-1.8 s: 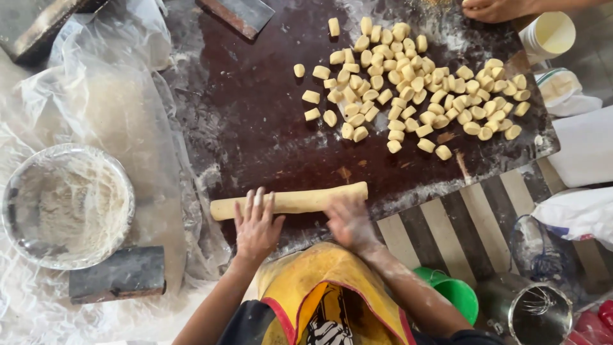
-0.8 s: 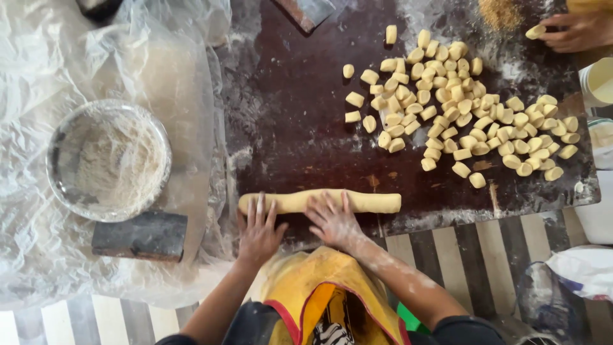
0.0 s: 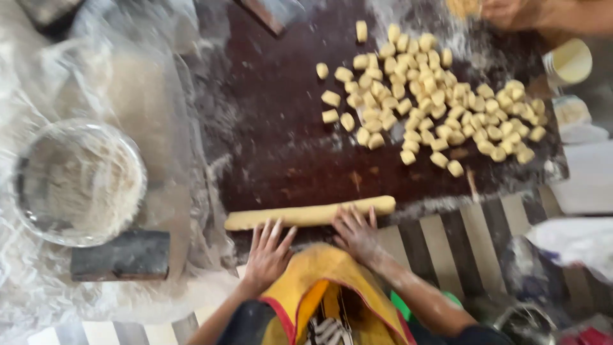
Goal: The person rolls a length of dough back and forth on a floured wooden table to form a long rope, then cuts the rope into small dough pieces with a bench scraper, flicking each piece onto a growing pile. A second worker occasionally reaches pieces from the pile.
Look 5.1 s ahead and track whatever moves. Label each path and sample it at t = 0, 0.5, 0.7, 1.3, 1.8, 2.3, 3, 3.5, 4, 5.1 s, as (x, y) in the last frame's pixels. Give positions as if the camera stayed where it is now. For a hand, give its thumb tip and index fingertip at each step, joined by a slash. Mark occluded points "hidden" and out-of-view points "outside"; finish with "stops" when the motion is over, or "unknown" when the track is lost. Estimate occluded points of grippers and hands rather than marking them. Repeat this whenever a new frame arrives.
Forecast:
long dough rope: (310, 216) (311, 191) (299, 222) (285, 190) (298, 194) (296, 232) (317, 206) (306, 182) (313, 227) (291, 232)
left hand: (291, 254)/(286, 229) (310, 186)/(299, 160) (300, 248)/(295, 221) (326, 179)/(308, 153) (326, 171)/(303, 147) (323, 269)/(313, 242) (321, 224)/(309, 194) (271, 155)/(247, 130) (250, 261)/(233, 238) (269, 254)/(262, 237)
right hand: (337, 252)/(331, 233) (333, 191)/(342, 159) (343, 263)/(340, 234) (340, 191)/(347, 157) (352, 189)/(366, 161) (360, 254)/(359, 236) (344, 230)/(341, 200) (310, 172)/(326, 142) (321, 246)/(317, 223) (373, 235)/(375, 210)

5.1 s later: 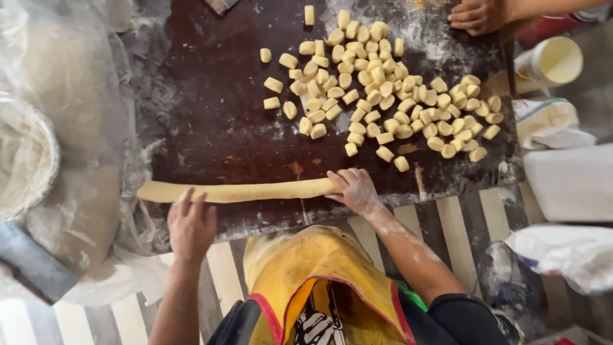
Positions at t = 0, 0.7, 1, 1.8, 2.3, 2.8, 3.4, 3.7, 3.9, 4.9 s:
long dough rope: (245, 193) (252, 193) (248, 184) (245, 190) (254, 192) (254, 192) (251, 187) (246, 182) (240, 161) (253, 183)
left hand: (215, 211)/(207, 193) (243, 210)/(235, 192) (255, 201)/(248, 179) (273, 221)/(269, 196) (360, 163)/(353, 141) (331, 108)/(326, 102) (315, 204)/(314, 187) (325, 157)/(311, 130) (327, 136)/(309, 108) (317, 219)/(311, 190)
right hand: (330, 197)/(330, 171) (336, 179)/(340, 172) (330, 194)/(336, 173) (344, 189)/(344, 175) (367, 146)/(360, 133) (394, 105)/(389, 97) (350, 207)/(340, 200) (328, 165)/(332, 134) (328, 148)/(329, 118) (338, 217)/(338, 189)

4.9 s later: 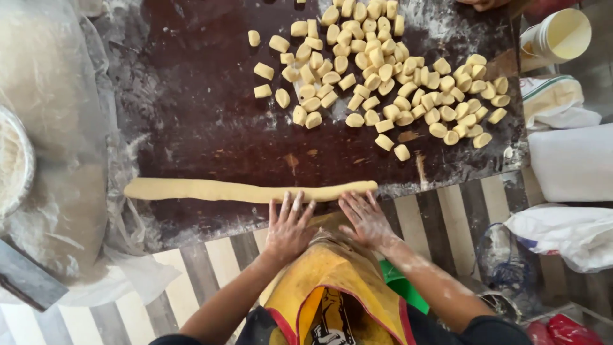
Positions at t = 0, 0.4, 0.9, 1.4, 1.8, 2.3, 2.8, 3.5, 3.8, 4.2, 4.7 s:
long dough rope: (252, 194) (256, 173) (255, 193) (259, 197) (260, 166) (267, 195) (259, 157) (264, 191) (252, 191) (265, 195) (321, 197)
left hand: (319, 231)/(313, 200) (320, 158)/(301, 129) (347, 182)/(335, 153) (302, 230)/(293, 205) (255, 142)/(225, 114) (231, 232)/(220, 203) (227, 162)/(205, 129) (208, 221)/(206, 184) (225, 215)/(222, 183) (241, 222)/(237, 196) (286, 216)/(278, 191)
right hand: (340, 228)/(341, 198) (342, 167)/(355, 135) (342, 196)/(355, 162) (339, 224)/(333, 199) (280, 170)/(282, 132) (267, 239)/(258, 217) (259, 177)/(253, 143) (317, 200)/(317, 173) (312, 202)/(319, 177) (321, 212)/(328, 196) (387, 202)/(392, 177)

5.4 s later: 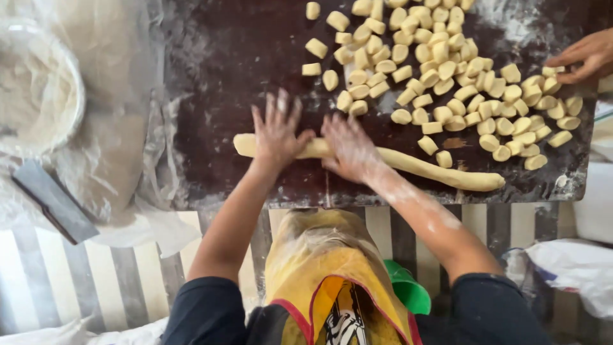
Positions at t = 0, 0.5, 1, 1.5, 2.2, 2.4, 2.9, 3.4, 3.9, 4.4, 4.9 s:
long dough rope: (369, 155) (360, 184) (352, 185) (330, 150) (335, 150) (332, 149) (321, 186) (304, 195) (303, 201) (306, 199) (301, 196)
left hand: (313, 132)/(295, 99) (287, 178)/(271, 145) (274, 215)/(266, 185) (247, 102)/(224, 73) (281, 127)/(256, 98) (277, 114)/(260, 82) (316, 219)/(312, 188) (293, 205)/(286, 176) (394, 211)/(383, 179) (415, 186)/(400, 152) (387, 239)/(392, 212)
right hand: (324, 162)/(324, 126) (307, 190)/(315, 157) (313, 223)/(314, 190) (302, 124)/(317, 88) (316, 132)/(329, 98) (314, 132)/(328, 100) (353, 203)/(360, 173) (338, 239)/(333, 209) (424, 223)/(451, 196) (430, 201)/(458, 175) (426, 209)/(440, 187)

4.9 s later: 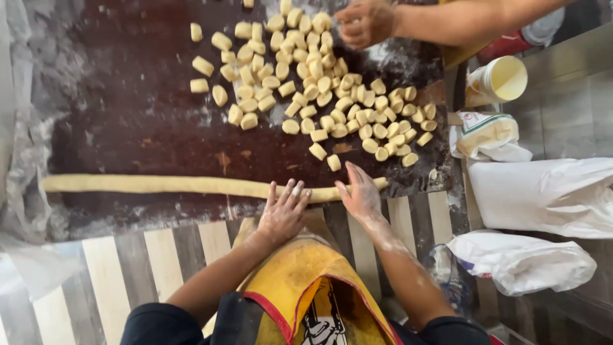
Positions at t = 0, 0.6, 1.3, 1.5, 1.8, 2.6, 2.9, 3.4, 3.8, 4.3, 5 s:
long dough rope: (216, 186) (240, 186) (241, 176) (249, 178) (242, 186) (211, 190) (228, 192) (277, 206) (256, 162) (244, 200) (261, 187)
pair of small dough pieces: (326, 157) (337, 152) (423, 85) (433, 79) (432, 89) stops
left hand: (307, 217)/(307, 190) (299, 211)/(299, 192) (327, 202)/(326, 189) (319, 202)/(318, 190) (333, 207)/(325, 182) (342, 196)/(334, 166) (351, 194)/(338, 164) (275, 212)/(259, 192) (268, 156)/(246, 119) (235, 235)/(235, 203) (211, 233)/(204, 202)
right hand: (337, 183)/(347, 162) (328, 160)/(335, 143) (419, 78)/(416, 75) (426, 83)/(427, 75) (342, 207)/(337, 184) (343, 192)/(353, 162) (356, 210)/(359, 177) (349, 227)/(349, 202) (272, 186)/(282, 147) (264, 231)/(258, 206) (249, 221)/(245, 196)

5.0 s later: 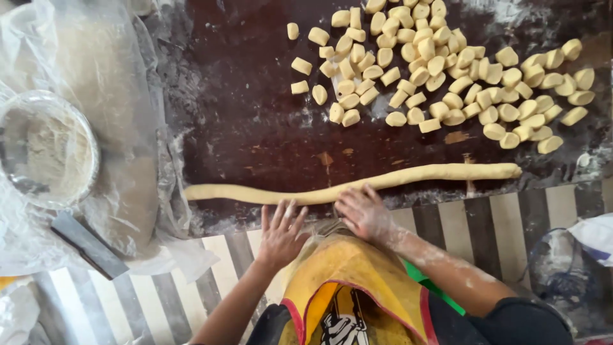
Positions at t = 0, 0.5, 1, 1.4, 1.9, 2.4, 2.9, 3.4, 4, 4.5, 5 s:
long dough rope: (352, 188) (358, 161) (370, 183) (369, 169) (363, 180) (347, 175) (345, 186) (331, 183) (325, 196) (318, 198) (332, 192)
left hand: (310, 232)/(302, 204) (289, 143)/(268, 119) (280, 202)/(267, 175) (276, 182)/(265, 152) (243, 181)/(224, 157) (252, 210)/(240, 182) (339, 214)/(336, 191) (383, 163)/(362, 139) (426, 173)/(414, 142) (426, 229)/(424, 203) (418, 225)/(417, 198)
right hand: (343, 220)/(338, 197) (329, 160)/(333, 128) (304, 212)/(305, 182) (304, 188)/(304, 158) (260, 202)/(261, 168) (290, 212)/(283, 183) (398, 194)/(395, 174) (416, 175)/(434, 143) (440, 165)/(455, 128) (449, 228)/(451, 195) (472, 225)/(470, 200)

